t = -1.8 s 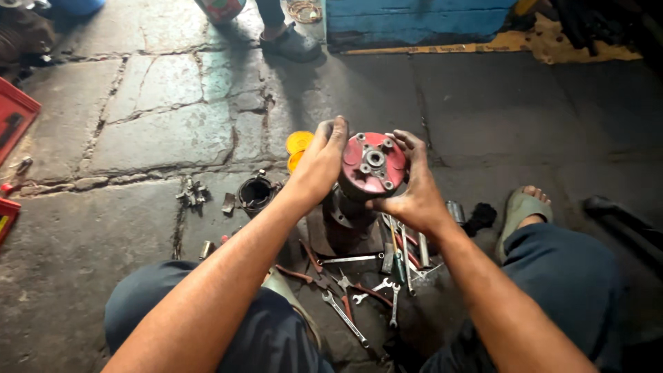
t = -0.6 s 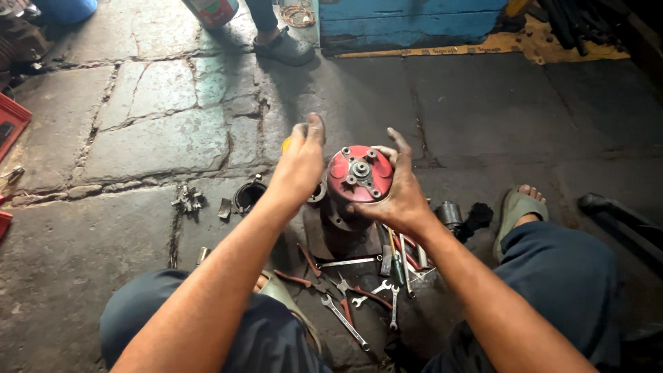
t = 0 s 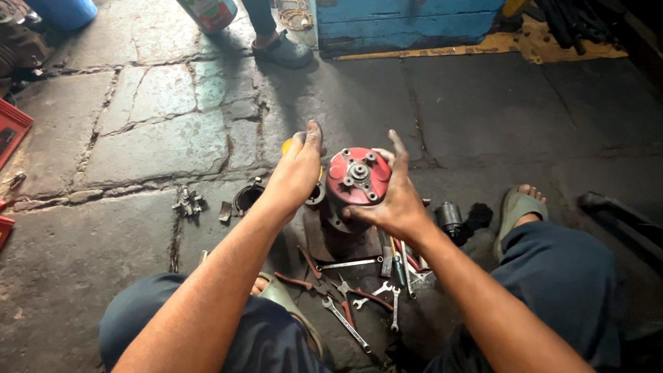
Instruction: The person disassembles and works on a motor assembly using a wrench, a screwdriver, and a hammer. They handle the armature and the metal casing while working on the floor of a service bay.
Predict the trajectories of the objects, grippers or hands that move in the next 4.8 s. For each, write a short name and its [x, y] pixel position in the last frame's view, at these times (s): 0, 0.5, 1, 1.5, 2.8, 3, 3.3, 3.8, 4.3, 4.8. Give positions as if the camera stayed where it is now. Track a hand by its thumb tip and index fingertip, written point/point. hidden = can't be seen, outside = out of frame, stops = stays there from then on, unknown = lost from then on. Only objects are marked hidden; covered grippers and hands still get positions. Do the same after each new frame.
left hand: [312, 126]/[323, 138] [340, 150]/[316, 141] [356, 170]/[319, 131] [357, 169]/[318, 133] [353, 169]/[337, 155] [353, 170]/[339, 156] [353, 171]/[340, 155] [357, 172]/[332, 148] [352, 170]/[338, 152] [354, 170]/[339, 154]
right hand: [342, 216]/[394, 131] [352, 218]/[405, 144] [345, 223]/[386, 136] [341, 214]/[392, 135] [349, 221]/[385, 132] [348, 220]/[390, 131] [348, 220]/[392, 129] [385, 196]/[401, 145] [358, 206]/[385, 155] [357, 215]/[381, 153]

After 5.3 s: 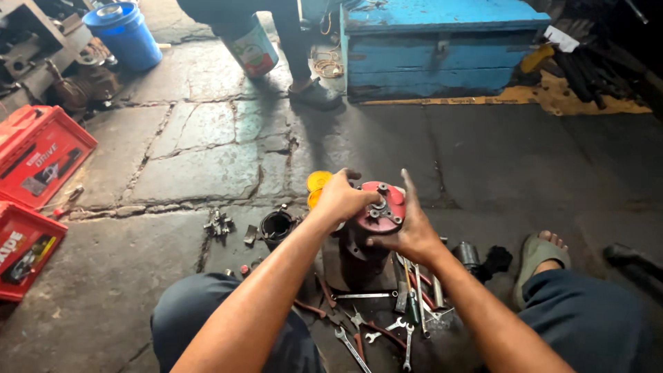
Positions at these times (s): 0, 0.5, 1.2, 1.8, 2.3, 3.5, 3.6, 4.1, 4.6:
left hand: [378, 199]/[356, 177] [376, 195]/[364, 188] [376, 200]/[368, 192] [377, 197]/[369, 193] [377, 198]/[364, 199] [361, 171]/[358, 194] [359, 172]/[358, 196] [358, 178]/[350, 200] [363, 169]/[358, 178]
right hand: [368, 245]/[406, 171] [366, 241]/[396, 179] [369, 240]/[392, 180] [374, 227]/[401, 184] [398, 197]/[388, 205] [398, 194]/[390, 201] [397, 195]/[389, 200] [395, 195]/[384, 204] [404, 183]/[392, 187]

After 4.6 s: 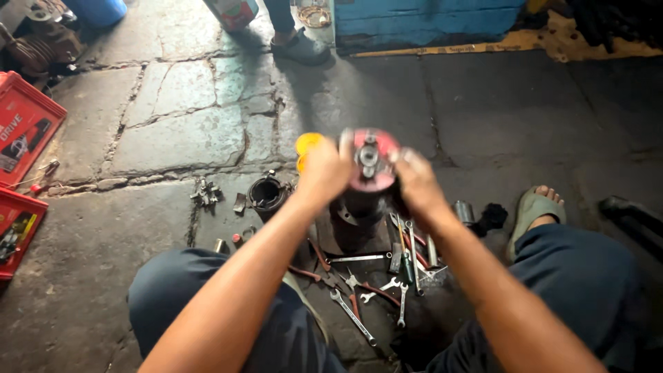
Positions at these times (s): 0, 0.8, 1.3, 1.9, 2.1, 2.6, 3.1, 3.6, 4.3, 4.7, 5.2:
cylindrical motor casing with red end cap: [369, 164] [366, 173] [367, 176] [371, 175] [371, 175] [371, 175] [369, 181] [370, 177] stops
left hand: [353, 131]/[347, 141] [361, 148]/[345, 158] [368, 165]/[350, 155] [371, 164]/[361, 170] [371, 164]/[363, 171] [373, 162]/[361, 170] [369, 167]/[363, 161] stops
right hand: [398, 146]/[386, 151] [387, 157]/[376, 153] [423, 145]/[417, 165] [381, 165]/[371, 168] [378, 166]/[372, 171] [384, 166]/[373, 170] [425, 163]/[417, 175] [394, 165]/[385, 156] [425, 157]/[396, 156] [454, 151]/[436, 176] [431, 148]/[396, 156]

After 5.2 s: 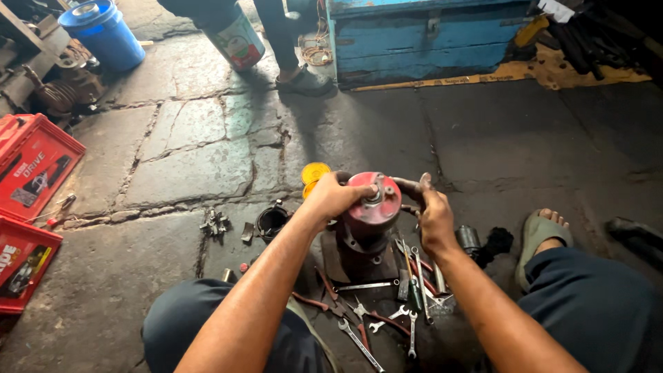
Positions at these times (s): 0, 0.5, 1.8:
right hand: [428, 173]/[395, 182] [453, 172]/[428, 188] [392, 189]/[385, 195]

